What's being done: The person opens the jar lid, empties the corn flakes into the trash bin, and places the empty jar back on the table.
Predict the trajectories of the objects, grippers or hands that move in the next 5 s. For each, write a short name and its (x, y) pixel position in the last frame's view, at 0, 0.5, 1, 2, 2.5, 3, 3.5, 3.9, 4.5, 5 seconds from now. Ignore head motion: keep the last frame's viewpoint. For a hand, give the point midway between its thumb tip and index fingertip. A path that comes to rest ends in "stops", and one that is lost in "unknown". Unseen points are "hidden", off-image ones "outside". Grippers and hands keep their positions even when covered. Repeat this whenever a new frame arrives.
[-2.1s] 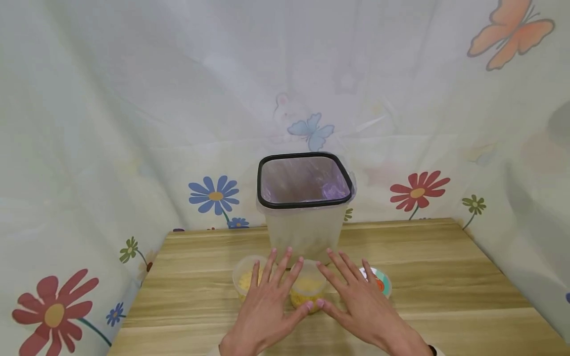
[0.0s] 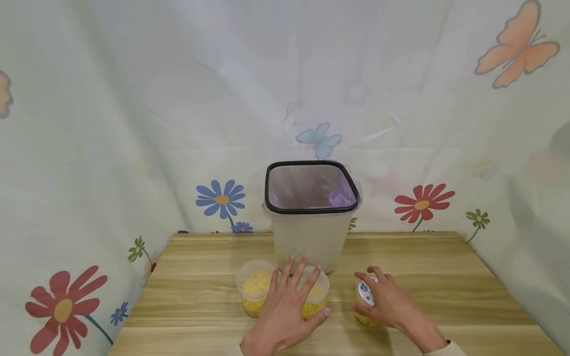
clear plastic jar of corn flakes: (369, 311) (367, 308) (363, 302) (342, 270) (327, 272) (318, 279) (313, 279) (311, 279) (307, 277) (306, 279)
round jar lid with strawberry label: (373, 292) (374, 290) (370, 284) (361, 263) (347, 262) (333, 269) (327, 273) (326, 272) stops
left hand: (327, 284) (328, 282) (327, 282) (328, 275) (328, 273) (327, 269) (324, 271) (323, 273) (318, 270) (317, 271)
right hand: (356, 287) (359, 283) (357, 276) (347, 252) (333, 251) (320, 259) (313, 264) (313, 262) (313, 261) (312, 265)

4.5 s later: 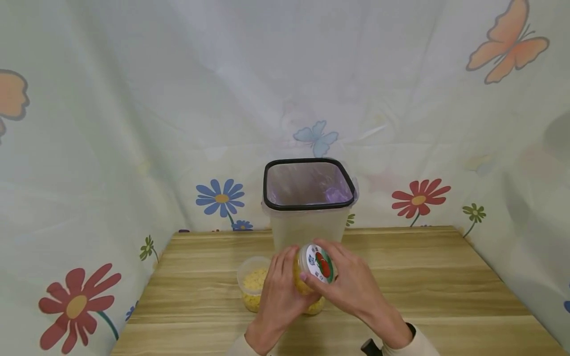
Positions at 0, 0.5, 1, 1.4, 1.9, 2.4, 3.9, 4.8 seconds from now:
right hand: (311, 255) (310, 259) (312, 262) (313, 265) (314, 276) (315, 254) (313, 280) (312, 251)

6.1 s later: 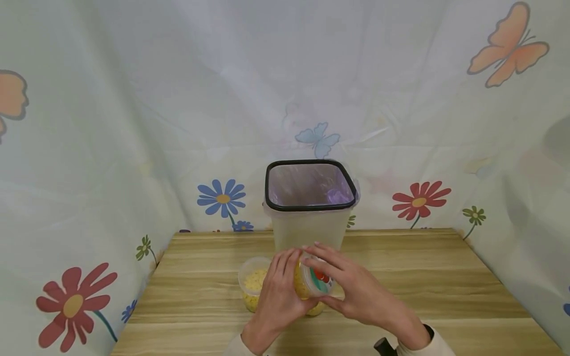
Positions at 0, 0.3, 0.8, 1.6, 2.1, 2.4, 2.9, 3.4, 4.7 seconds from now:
round jar lid with strawberry label: (318, 274) (319, 273) (321, 268) (323, 270) (324, 272) (323, 273) (321, 271) (320, 267) (336, 265)
left hand: (317, 271) (315, 270) (316, 267) (317, 268) (317, 269) (317, 269) (318, 268) (315, 265) (310, 261)
right hand: (313, 278) (312, 274) (314, 252) (313, 262) (313, 268) (313, 271) (312, 276) (310, 257) (326, 259)

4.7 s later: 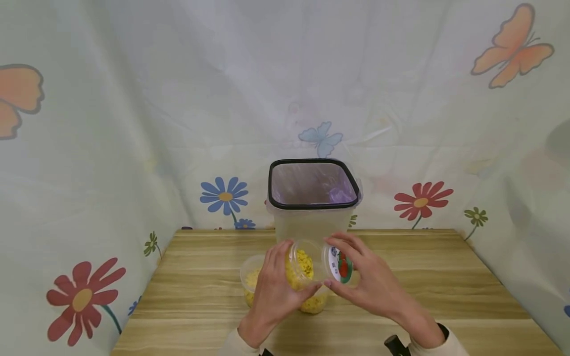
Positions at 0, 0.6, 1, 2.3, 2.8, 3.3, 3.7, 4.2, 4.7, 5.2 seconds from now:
clear plastic jar of corn flakes: (301, 266) (297, 266) (295, 266) (295, 267) (294, 268) (292, 267) (289, 265) (286, 261) (282, 249) (276, 238)
round jar lid with strawberry label: (338, 263) (363, 264) (364, 278) (369, 295) (369, 296) stops
left hand: (312, 260) (305, 261) (304, 261) (303, 262) (302, 263) (301, 261) (298, 259) (295, 256) (292, 245) (285, 233)
right hand: (328, 257) (351, 260) (354, 271) (360, 291) (360, 293) (356, 282) (351, 275) (347, 266) (347, 251) (348, 224)

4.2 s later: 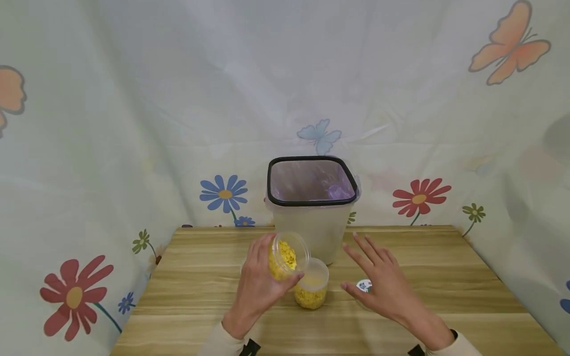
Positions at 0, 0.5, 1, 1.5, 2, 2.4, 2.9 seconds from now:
clear plastic jar of corn flakes: (285, 257) (281, 246) (275, 234) (273, 221) (270, 207) (271, 197) (276, 188)
left hand: (294, 252) (290, 241) (284, 230) (283, 217) (279, 204) (280, 194) (285, 186)
right hand: (345, 262) (345, 247) (346, 220) (344, 197) (343, 184) (347, 177) (350, 174)

